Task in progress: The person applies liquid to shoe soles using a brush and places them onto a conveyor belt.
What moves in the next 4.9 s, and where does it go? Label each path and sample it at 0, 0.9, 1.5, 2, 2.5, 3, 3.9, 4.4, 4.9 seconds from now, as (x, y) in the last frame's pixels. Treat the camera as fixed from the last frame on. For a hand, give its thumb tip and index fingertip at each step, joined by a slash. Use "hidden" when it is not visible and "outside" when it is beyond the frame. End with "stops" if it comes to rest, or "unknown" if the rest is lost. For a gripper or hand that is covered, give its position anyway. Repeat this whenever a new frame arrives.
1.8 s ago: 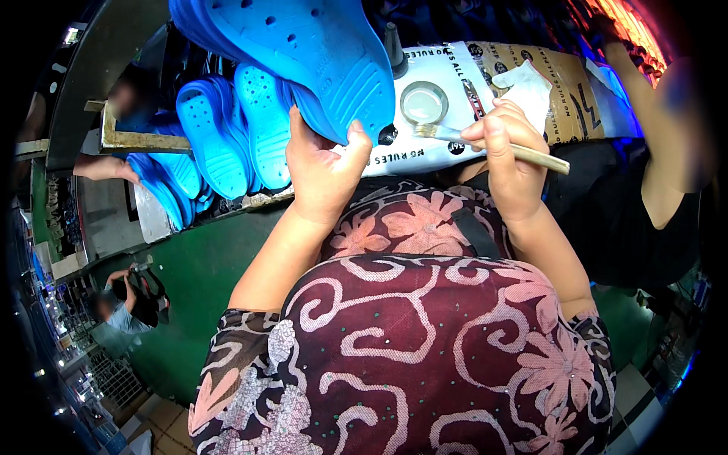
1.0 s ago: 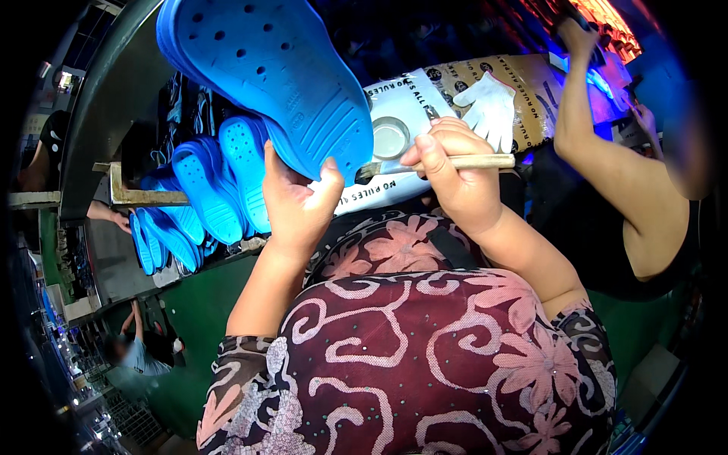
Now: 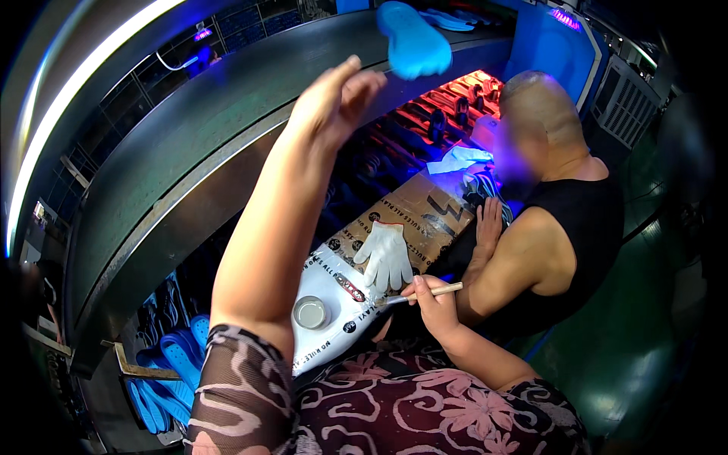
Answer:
wooden-handled brush: (421, 293) (364, 303) (325, 304) (335, 299) (321, 326) (320, 332) (312, 341) (314, 337) (333, 330)
blue shoe sole: (182, 358) (192, 363) (186, 369) (206, 349) (221, 314) (225, 318) (224, 320) (228, 321) (200, 311)
left hand: (356, 63)/(358, 67) (218, 395)/(194, 383) (192, 396)/(195, 390) (240, 371)/(232, 363) (263, 343)/(249, 331) (269, 346)/(252, 333) (270, 347)/(248, 333) (270, 347)/(249, 337) (257, 345)/(236, 334)
right hand: (415, 279)/(406, 295) (356, 292)/(351, 305) (315, 304)/(322, 305) (321, 297)/(328, 301) (308, 314)/(310, 323) (302, 323)/(310, 330) (293, 338)/(303, 339) (295, 330)/(304, 335) (313, 324)/(323, 329)

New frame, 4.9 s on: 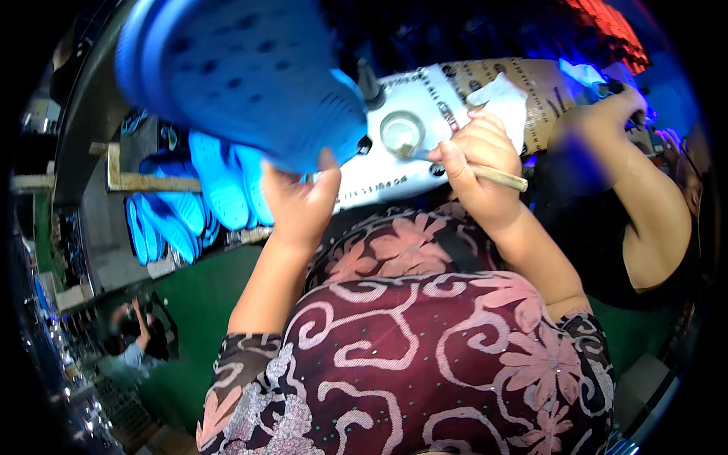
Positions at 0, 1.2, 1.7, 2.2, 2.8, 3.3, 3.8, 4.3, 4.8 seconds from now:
wooden-handled brush: (464, 167) (506, 165) (480, 163) (476, 149) (438, 176) (440, 183) (447, 181) (459, 183) (531, 185)
blue shoe sole: (221, 182) (221, 182) (213, 171) (258, 145) (305, 92) (301, 96) (282, 97) (269, 119) (437, 61)
left hand: (328, 157)/(299, 132) (258, 154)/(243, 130) (242, 193)/(229, 183) (308, 185)/(298, 159) (349, 168)/(320, 128) (349, 168)/(323, 132) (350, 166)/(322, 137) (348, 167)/(339, 142) (550, 94)/(523, 51)
right hand: (440, 146)/(447, 159) (501, 147)/(492, 160) (472, 149)/(461, 159) (481, 123)/(465, 137) (420, 160)/(423, 173) (418, 170)/(424, 180) (425, 163)/(427, 179) (440, 161)/(439, 177) (520, 158)/(510, 172)

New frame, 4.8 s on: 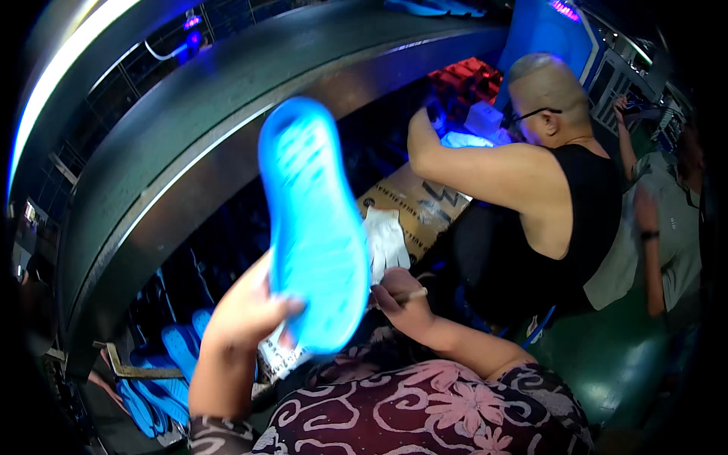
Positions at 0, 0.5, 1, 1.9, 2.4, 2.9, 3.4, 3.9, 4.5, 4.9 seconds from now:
wooden-handled brush: (396, 299) (406, 289) (360, 305) (389, 295) (415, 265) (419, 256) (406, 269) (394, 276) (321, 317) (303, 327)
blue shoe sole: (315, 222) (409, 7) (409, 7) (409, 7) (409, 7) (409, 7) (409, 7) hidden hidden hidden
blue shoe sole: (182, 350) (182, 350) (192, 362) (166, 377) (365, 2) (424, 7) (416, 6) (246, 308) (182, 326) (187, 320)
left hand: (305, 285)/(310, 238) (348, 138)/(338, 115) (211, 389)/(188, 381) (146, 360)/(140, 338) (282, 26)/(289, 29) (390, 11)/(391, 14) (374, 11)/(375, 14) (211, 352)/(220, 326) (245, 343)/(224, 330) (255, 341)/(235, 327)
right hand: (375, 287)/(376, 299) (400, 273)/(396, 287) (349, 295)/(348, 307) (382, 277)/(375, 292) (405, 265)/(401, 266) (409, 253)/(411, 257) (399, 264)/(402, 268) (392, 262)/(381, 277) (309, 306)/(313, 317) (287, 326)/(294, 328)

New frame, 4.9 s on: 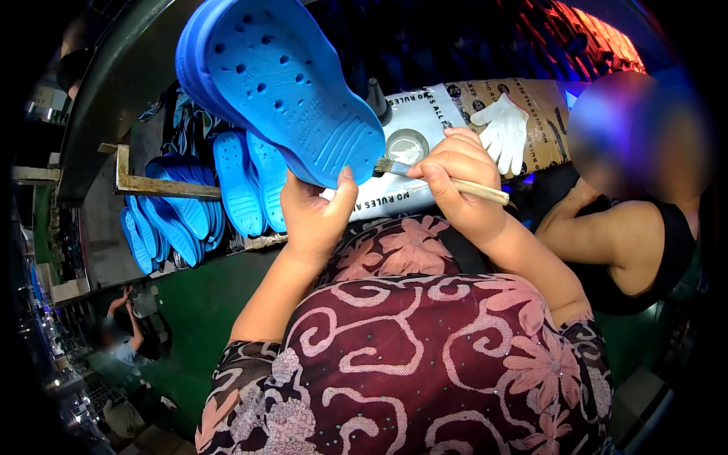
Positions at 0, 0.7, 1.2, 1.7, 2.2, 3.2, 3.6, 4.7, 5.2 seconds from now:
wooden-handled brush: (444, 180) (457, 193) (447, 201) (443, 198) (510, 195) (506, 197) (485, 176) (485, 175) (449, 203)
blue shoe sole: (287, 97) (290, 108) (287, 108) (291, 111) (328, 60) hidden hidden hidden hidden
blue shoe sole: (239, 183) (239, 183) (239, 183) (239, 183) (239, 183) (239, 183) (227, 172) (260, 162) (315, 121)
left hand: (347, 172)/(325, 145) (354, 185)/(330, 159) (359, 182)/(340, 163) (357, 179)/(343, 163) (359, 158)/(331, 100) (292, 169)/(284, 150) (258, 188)/(243, 173) (301, 200)/(285, 179) (359, 182)/(332, 150)
right hand: (426, 168)/(424, 176) (432, 182)/(438, 186) (422, 194)/(430, 196) (422, 189)/(432, 192) (502, 178)/(497, 189) (506, 182)/(496, 192) (488, 156)/(474, 172) (488, 152)/(470, 170) (430, 187)/(432, 198)

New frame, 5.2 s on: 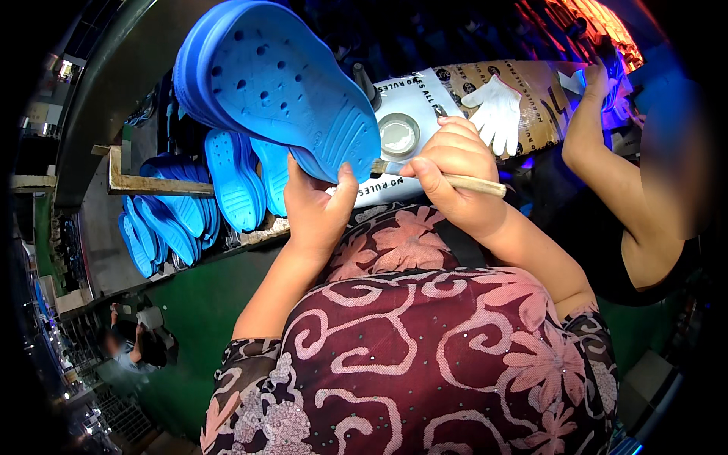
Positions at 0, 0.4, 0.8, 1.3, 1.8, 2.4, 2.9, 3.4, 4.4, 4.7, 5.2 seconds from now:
wooden-handled brush: (439, 177) (445, 178) (439, 182) (435, 182) (435, 183) (504, 171) (537, 176) (492, 167) (471, 150) (475, 158) (471, 160)
blue shoe sole: (290, 97) (288, 97) (293, 100) (281, 104) (261, 122) (405, 8) hidden hidden hidden hidden hidden
blue shoe sole: (234, 180) (234, 180) (234, 180) (234, 180) (234, 180) (234, 180) (234, 180) (235, 180) (273, 128) (308, 102) (328, 79)
left hand: (347, 165)/(318, 135) (344, 168)/(314, 136) (348, 171)/(319, 141) (352, 167)/(323, 143) (351, 168)/(327, 145) (362, 145)/(339, 82) unknown
right hand: (417, 162)/(421, 174) (420, 165)/(426, 172) (412, 174)/(422, 177) (408, 177)/(421, 180) (411, 174)/(420, 179) (500, 153)/(490, 167) (541, 159)/(528, 171) (492, 149)/(477, 162) (474, 128)/(445, 144) (466, 145)/(451, 153) (451, 146)/(447, 154)

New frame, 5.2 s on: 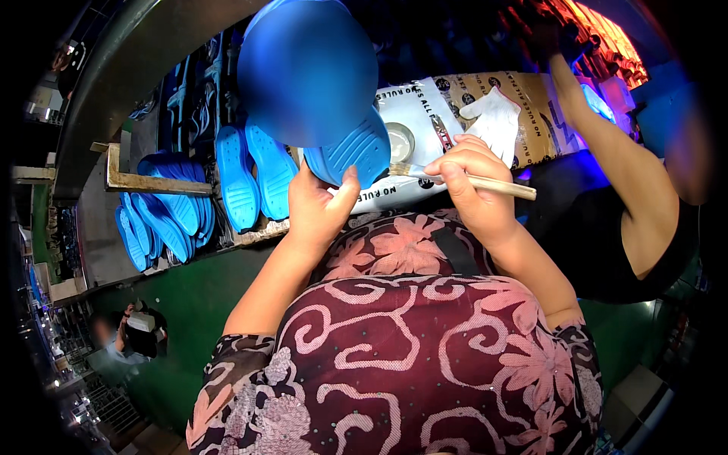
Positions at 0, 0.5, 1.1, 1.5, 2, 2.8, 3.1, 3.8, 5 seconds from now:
wooden-handled brush: (461, 180) (453, 171) (449, 174) (448, 172) (434, 182) stops
blue shoe sole: (318, 97) (322, 114) (303, 124) (295, 128) (311, 135) (300, 138) (299, 136) (301, 143) (309, 142)
left hand: (352, 170)/(339, 148) (356, 181)/(343, 158) (350, 183)/(343, 164) (351, 186)/(346, 168) (358, 186)/(347, 164) stops
right hand: (441, 165)/(437, 172) (424, 153)/(426, 167) (414, 158)/(422, 168) (421, 157)/(428, 170) (401, 169)/(414, 180) (409, 160)/(415, 176) (405, 167)/(414, 181) (414, 161)/(416, 177) (411, 165)/(417, 173)

